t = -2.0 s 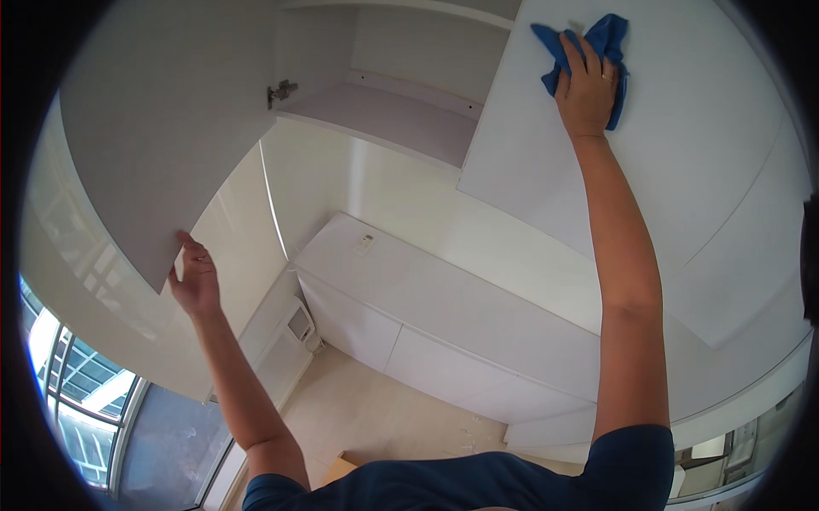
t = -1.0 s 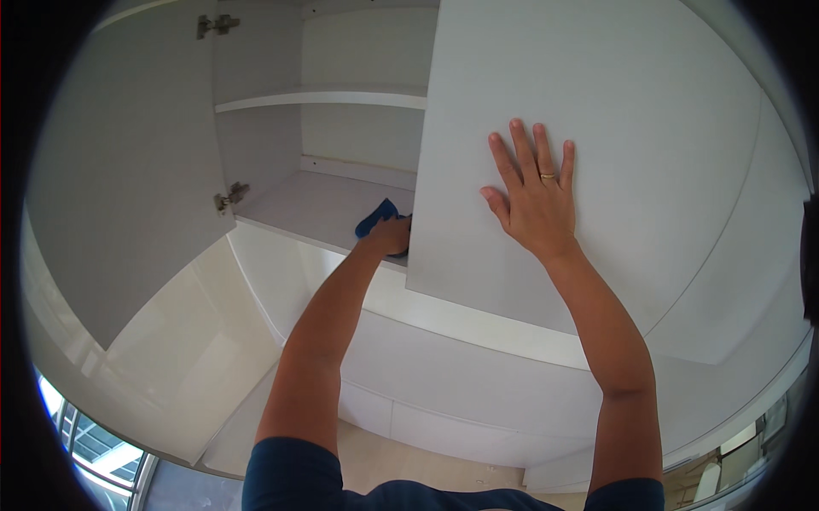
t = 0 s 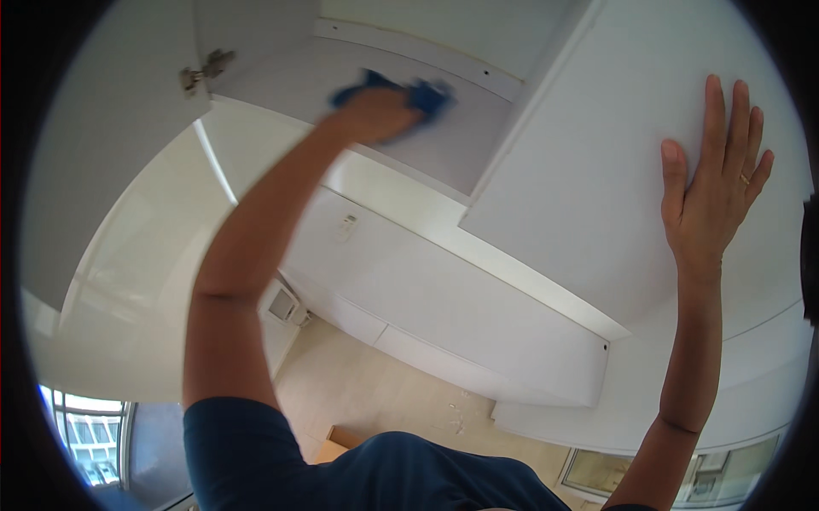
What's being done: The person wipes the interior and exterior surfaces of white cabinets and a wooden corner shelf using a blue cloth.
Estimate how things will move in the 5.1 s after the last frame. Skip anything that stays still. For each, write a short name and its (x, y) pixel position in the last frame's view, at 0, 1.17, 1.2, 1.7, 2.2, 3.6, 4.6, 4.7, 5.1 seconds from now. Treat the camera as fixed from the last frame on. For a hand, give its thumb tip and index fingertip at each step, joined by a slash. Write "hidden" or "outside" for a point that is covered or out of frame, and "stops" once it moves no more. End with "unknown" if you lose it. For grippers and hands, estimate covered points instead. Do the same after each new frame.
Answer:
blue cloth: (397, 98) (449, 121) (456, 120) (295, 59) (239, 88) (78, 221) hidden hidden (46, 310)
left hand: (407, 110)/(393, 100) (436, 123)/(422, 110) (462, 131)/(448, 111) (324, 57)/(311, 52) (236, 97)/(229, 99) (89, 248)/(80, 215) unknown

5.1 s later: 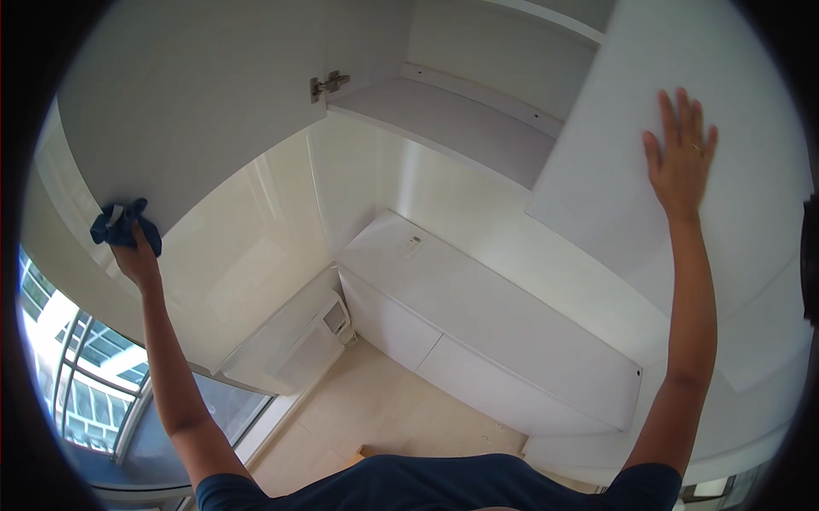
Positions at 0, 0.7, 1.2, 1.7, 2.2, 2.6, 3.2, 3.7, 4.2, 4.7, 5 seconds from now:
blue cloth: (125, 226) (225, 259) (428, 229) (506, 209) (641, 337) (784, 299) hidden (723, 78) (608, 173) (676, 219) (763, 209)
white cabinet door: (189, 96) (228, 31) (388, 5) (425, 9) outside stops
left hand: (133, 222)/(120, 215) (249, 272)/(215, 258) (408, 269)/(375, 228) (530, 234)/(510, 187) (646, 311)/(639, 306) (571, 181)/(543, 112) (536, 211)/(526, 131) (536, 198)/(515, 129) (502, 165)/(516, 107) (512, 176)/(518, 119) (614, 186)/(627, 142)

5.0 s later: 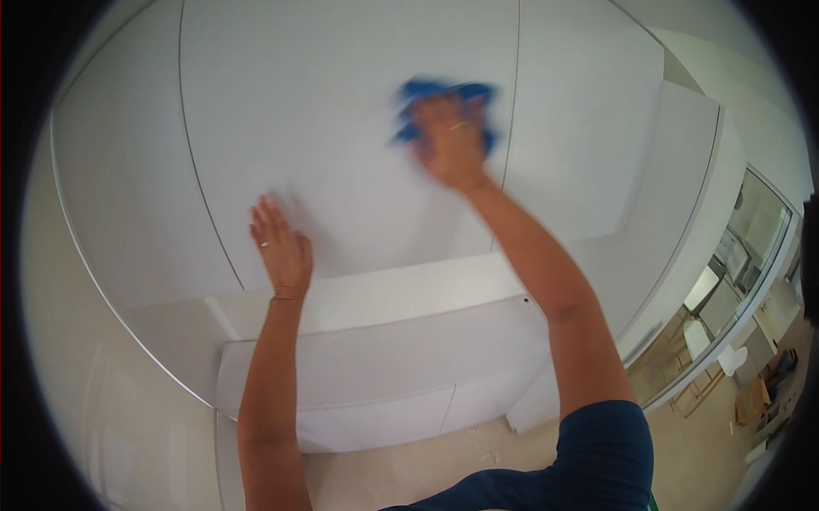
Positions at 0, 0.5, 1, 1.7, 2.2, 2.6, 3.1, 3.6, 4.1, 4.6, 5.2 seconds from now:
blue cloth: (445, 109) (250, 28) (642, 87) (650, 148) (539, 184) (587, 221) (323, 190) (276, 227) (159, 158) (121, 251) (126, 307)
left hand: (297, 233)/(270, 200) (339, 207)/(314, 175) (315, 233)/(290, 208) (388, 265)/(363, 232) unknown
right hand: (416, 144)/(416, 109) (215, 67)/(210, 38) (637, 71)/(650, 65) (633, 127)/(648, 117) (530, 213)/(533, 187) (573, 213)/(595, 205) (303, 223)/(302, 182) (321, 191)/(303, 171) (346, 201)/(340, 169) (346, 198)/(338, 164) (339, 197)/(335, 161)

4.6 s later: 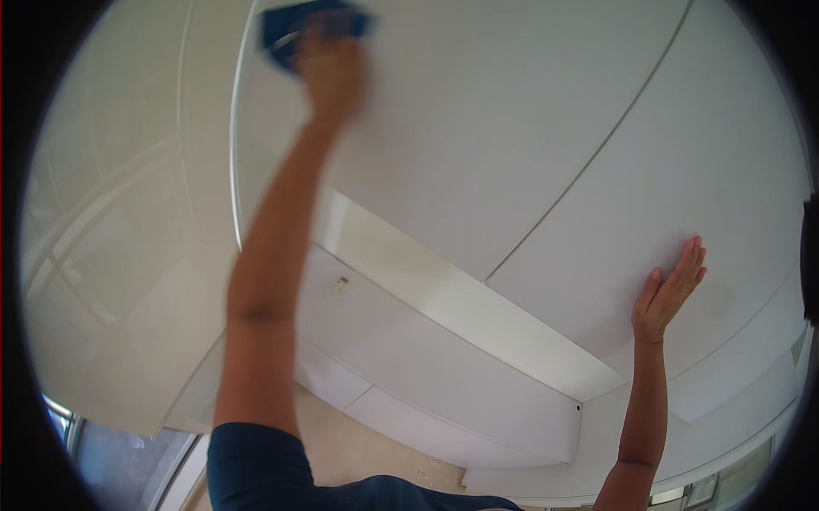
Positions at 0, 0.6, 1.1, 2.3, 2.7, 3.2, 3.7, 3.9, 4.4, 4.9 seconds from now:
blue cloth: (307, 31) (238, 106) (594, 289) outside outside (560, 438) (506, 405) (571, 434) (463, 347) (305, 299)
left hand: (365, 45)/(351, 20) (276, 101)/(256, 81) (592, 324)/(615, 305) outside/(445, 504) (382, 497)/(379, 475) (383, 431)/(381, 416) (451, 400)/(455, 385) (403, 395)/(401, 380) (320, 416)/(309, 404) (248, 406)/(236, 395)
right hand: (663, 269)/(692, 241) (671, 269)/(704, 245) (674, 281)/(698, 253) outside outside (555, 435)/(564, 434) (495, 419)/(502, 409) (563, 424)/(573, 422) (452, 347)/(462, 336) (282, 309)/(288, 287)

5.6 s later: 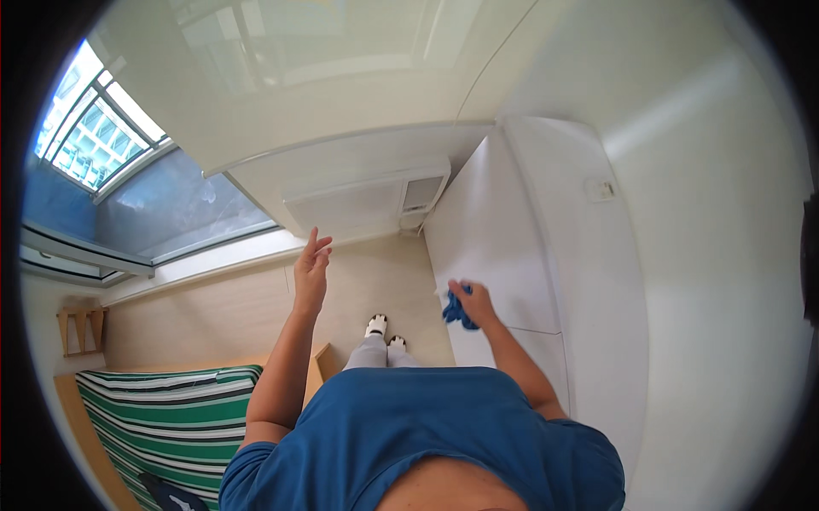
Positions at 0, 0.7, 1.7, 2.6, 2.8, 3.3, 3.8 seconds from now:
blue cloth: (459, 309) (524, 86) (416, 221) (306, 470) (308, 490) (257, 446) (181, 296)
left hand: (324, 251)/(316, 228) (266, 200)/(251, 185) (305, 231)/(295, 237) (374, 506)/(373, 507) outside (259, 440)/(253, 437) (173, 299)/(184, 294)
right hand: (452, 280)/(458, 291) (532, 66)/(543, 48) (421, 194)/(411, 209) (281, 469)/(288, 458) (285, 492)/(288, 473) (235, 458)/(236, 441) (204, 268)/(225, 269)

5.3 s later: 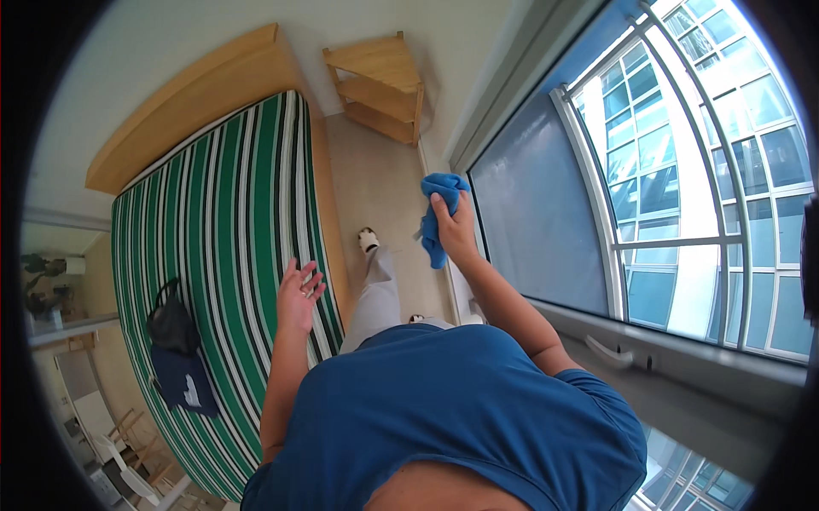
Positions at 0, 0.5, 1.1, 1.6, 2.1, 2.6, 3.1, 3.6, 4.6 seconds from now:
blue cloth: (439, 211) (418, 77) (393, 53) (402, 71) (413, 78) (417, 67) (419, 105) (403, 102) (377, 132)
wooden corner shelf: (377, 87) (377, 87) (377, 87) (377, 87) (377, 87) (383, 90) (375, 116) (371, 128) (387, 118)
left hand: (299, 268)/(299, 257) (337, 86)/(325, 86) (344, 61)/(322, 77) (342, 70)/(320, 84) (337, 71)/(319, 84) (332, 72)/(330, 84) (323, 98)/(314, 101) (316, 136)/(309, 139) (337, 97)/(328, 93)
right hand: (434, 197)/(437, 191) (406, 80)/(420, 74) (377, 56)/(385, 51) (383, 74)/(395, 72) (396, 78)/(409, 76) (402, 67)/(415, 66) (418, 89)/(427, 98) (397, 89)/(409, 93) (362, 129)/(368, 118)

